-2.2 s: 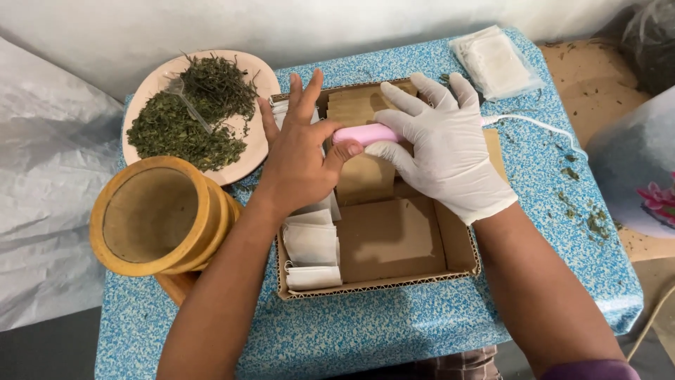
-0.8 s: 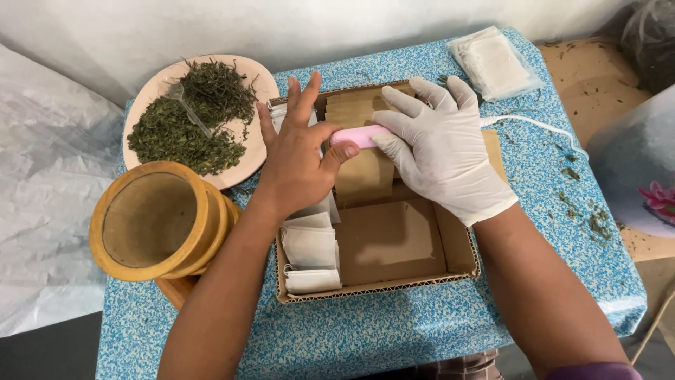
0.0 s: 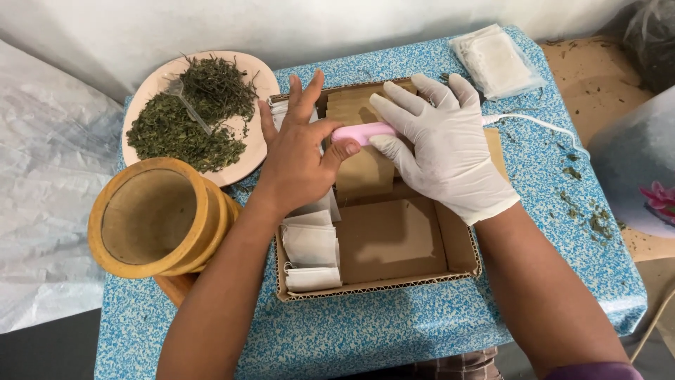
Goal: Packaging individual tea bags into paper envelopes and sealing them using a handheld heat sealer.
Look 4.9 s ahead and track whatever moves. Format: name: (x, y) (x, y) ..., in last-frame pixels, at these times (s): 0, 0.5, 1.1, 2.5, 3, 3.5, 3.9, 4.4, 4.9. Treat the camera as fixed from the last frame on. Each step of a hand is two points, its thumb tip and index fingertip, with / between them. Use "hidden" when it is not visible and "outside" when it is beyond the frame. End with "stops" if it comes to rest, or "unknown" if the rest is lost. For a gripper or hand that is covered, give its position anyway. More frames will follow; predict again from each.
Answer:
left hand: (360, 140)/(350, 145) (360, 141)/(351, 142) (361, 142)/(350, 143) (361, 144)/(348, 138) (364, 144)/(352, 141) (362, 143)/(349, 139) (361, 143)/(350, 139) (362, 143)/(352, 138) (365, 151)/(339, 159)
right hand: (371, 138)/(374, 103) (372, 139)/(374, 109) (373, 137)/(375, 109) (366, 141)/(378, 121) (365, 141)/(378, 120) (364, 143)/(376, 120) (367, 142)/(381, 119) (365, 140)/(377, 118) (371, 139)/(383, 124)

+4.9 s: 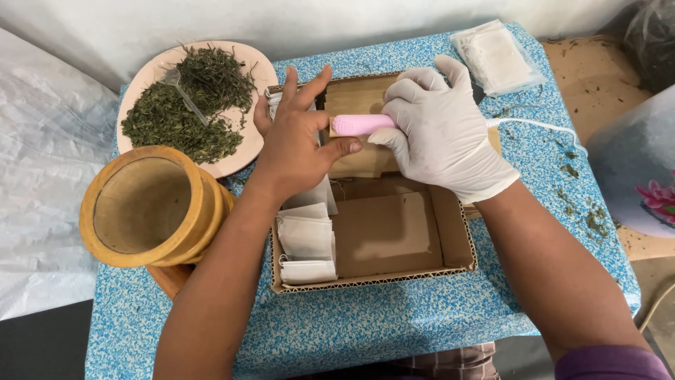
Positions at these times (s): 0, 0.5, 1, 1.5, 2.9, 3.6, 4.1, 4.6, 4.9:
pink handheld heat sealer: (406, 123) (407, 124) (415, 112) (423, 102) (592, 207) (571, 200) stops
brown paper envelope: (362, 150) (365, 163) (363, 150) (360, 147) (354, 137) (354, 137) (354, 137) (354, 137) (360, 163)
left hand: (363, 144)/(337, 152) (361, 153)/(342, 125) (355, 149)/(328, 151) (355, 141)/(330, 108) (541, 175)/(554, 147) (480, 185)/(500, 135) (485, 176)/(502, 140) (445, 96)/(452, 59) (347, 148)/(329, 115)
right hand: (370, 131)/(382, 117) (365, 137)/(381, 115) (374, 126)/(402, 99) (383, 121)/(403, 79) (552, 196)/(583, 174) (495, 227)/(514, 174) (479, 214)/(487, 175) (467, 151)/(459, 120) (388, 152)/(368, 118)

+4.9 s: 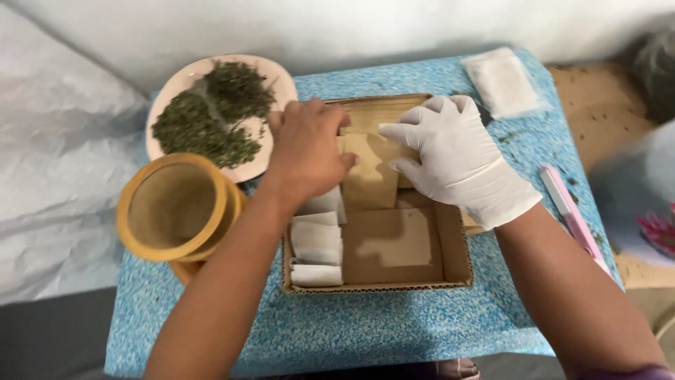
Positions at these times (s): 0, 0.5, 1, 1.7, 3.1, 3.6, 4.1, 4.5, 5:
brown paper envelope: (370, 172) (371, 171) (383, 165) (389, 155) (377, 172) (377, 173) (380, 155) (379, 155) (374, 155)
left hand: (360, 158)/(346, 126) (351, 166)/(342, 138) (370, 155)/(367, 132) (358, 157)/(367, 154) (340, 167)/(351, 140) (351, 182)/(349, 149) (349, 147)/(360, 138) (346, 148)/(357, 117) (348, 166)/(350, 111)
right hand: (398, 165)/(382, 133) (386, 180)/(377, 112) (400, 152)/(390, 102) (404, 158)/(398, 122) (392, 182)/(403, 145) (393, 188)/(397, 148) (399, 161)/(406, 132) (401, 165)/(411, 132) (399, 168)/(410, 122)

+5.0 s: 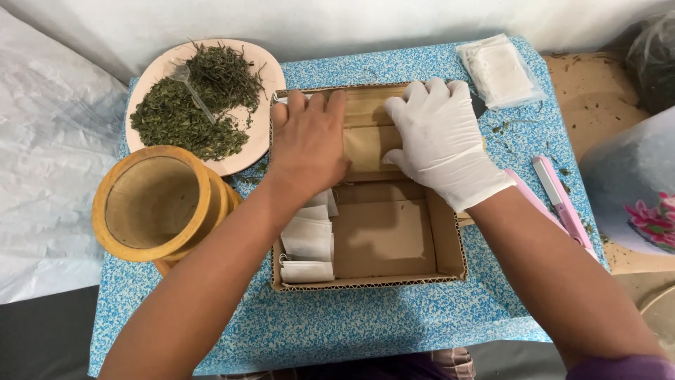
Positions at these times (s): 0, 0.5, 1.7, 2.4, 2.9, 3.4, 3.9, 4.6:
stack of brown paper envelopes: (371, 114) (372, 112) (378, 111) (382, 107) (378, 106) (386, 105) stops
left hand: (339, 162)/(339, 105) (352, 142)/(333, 77) (359, 63)/(335, 83) (366, 74)/(331, 95) (361, 76)/(334, 89) (358, 84)/(335, 90) (365, 89)/(326, 97) (363, 90)/(335, 91)
right hand: (391, 162)/(401, 115) (390, 161)/(383, 98) (386, 158)/(388, 109) (385, 158)/(381, 111) (384, 160)/(381, 114) (383, 158)/(382, 109) (385, 160)/(382, 108) (381, 156)/(386, 102)

